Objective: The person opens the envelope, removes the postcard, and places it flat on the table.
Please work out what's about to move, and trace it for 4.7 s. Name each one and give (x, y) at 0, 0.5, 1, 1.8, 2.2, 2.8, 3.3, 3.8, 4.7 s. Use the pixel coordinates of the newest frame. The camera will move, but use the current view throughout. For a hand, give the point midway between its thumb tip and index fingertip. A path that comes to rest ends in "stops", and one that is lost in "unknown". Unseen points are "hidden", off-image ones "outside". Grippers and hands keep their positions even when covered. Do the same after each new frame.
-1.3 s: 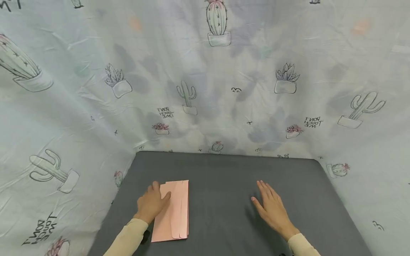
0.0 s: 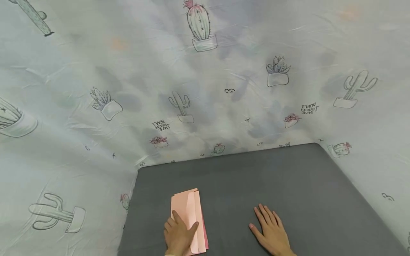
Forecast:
pink envelope: (188, 221) (186, 222) (181, 221) (178, 221) (195, 216) (213, 215) (226, 220) (234, 226) (236, 226)
left hand: (181, 221) (178, 220) (162, 217) (164, 219) (181, 214) (200, 211) (214, 216) (223, 221) (224, 222)
right hand: (250, 219) (249, 218) (250, 218) (250, 218) (251, 218) (252, 217) (268, 204) (269, 208) (269, 210)

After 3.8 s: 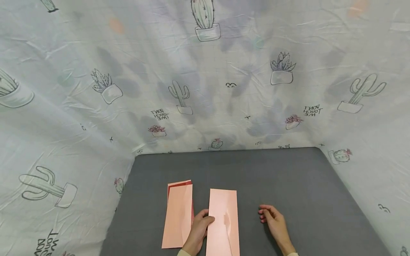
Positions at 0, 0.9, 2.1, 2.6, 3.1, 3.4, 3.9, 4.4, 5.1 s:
left hand: (213, 217) (214, 218) (223, 233) stops
right hand: (261, 209) (261, 211) (262, 209) (251, 216) (231, 229) (227, 233) (228, 231) (229, 228) (229, 228)

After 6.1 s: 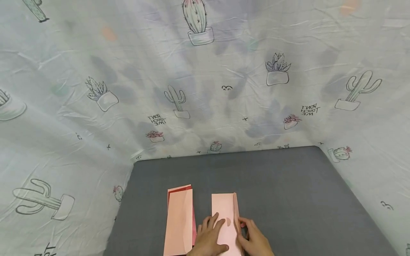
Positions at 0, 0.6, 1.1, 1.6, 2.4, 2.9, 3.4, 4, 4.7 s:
left hand: (226, 237) (226, 238) (226, 238) (226, 237) (221, 231) (217, 236) stops
right hand: (237, 229) (245, 228) (247, 229) (238, 232) (235, 227) (234, 227) (233, 228) (233, 229) (238, 227)

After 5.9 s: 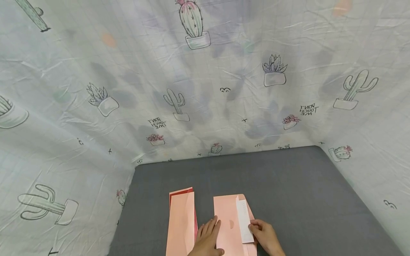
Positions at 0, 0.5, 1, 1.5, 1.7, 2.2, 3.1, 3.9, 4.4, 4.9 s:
white postcard: (245, 221) (246, 221) (248, 222) (249, 221) (249, 221) (251, 222) (253, 219) (256, 210) (260, 207) (263, 202)
right hand: (248, 228) (250, 227) (255, 226) (255, 226) (255, 226) (258, 226) (263, 224) (264, 218) (268, 215) (271, 209)

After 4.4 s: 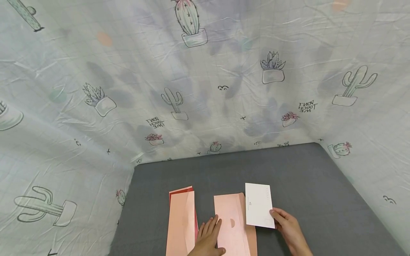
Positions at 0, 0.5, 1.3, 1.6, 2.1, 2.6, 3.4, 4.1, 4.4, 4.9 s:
white postcard: (259, 206) (262, 200) (268, 198) (271, 197) (277, 194) (280, 195) (282, 197) (284, 197) (285, 199) (286, 203)
right hand: (268, 213) (271, 207) (277, 204) (281, 205) (286, 202) (289, 202) (290, 205) (293, 205) (295, 207) (298, 209)

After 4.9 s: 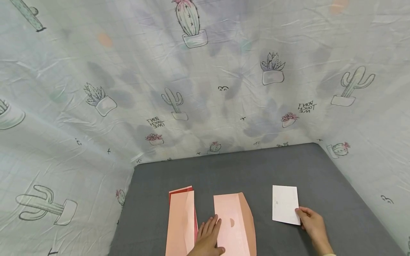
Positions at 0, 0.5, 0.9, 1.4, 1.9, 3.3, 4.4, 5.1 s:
right hand: (298, 211) (299, 213) (298, 214) (299, 214) (301, 214) (296, 215) (250, 230) (252, 231)

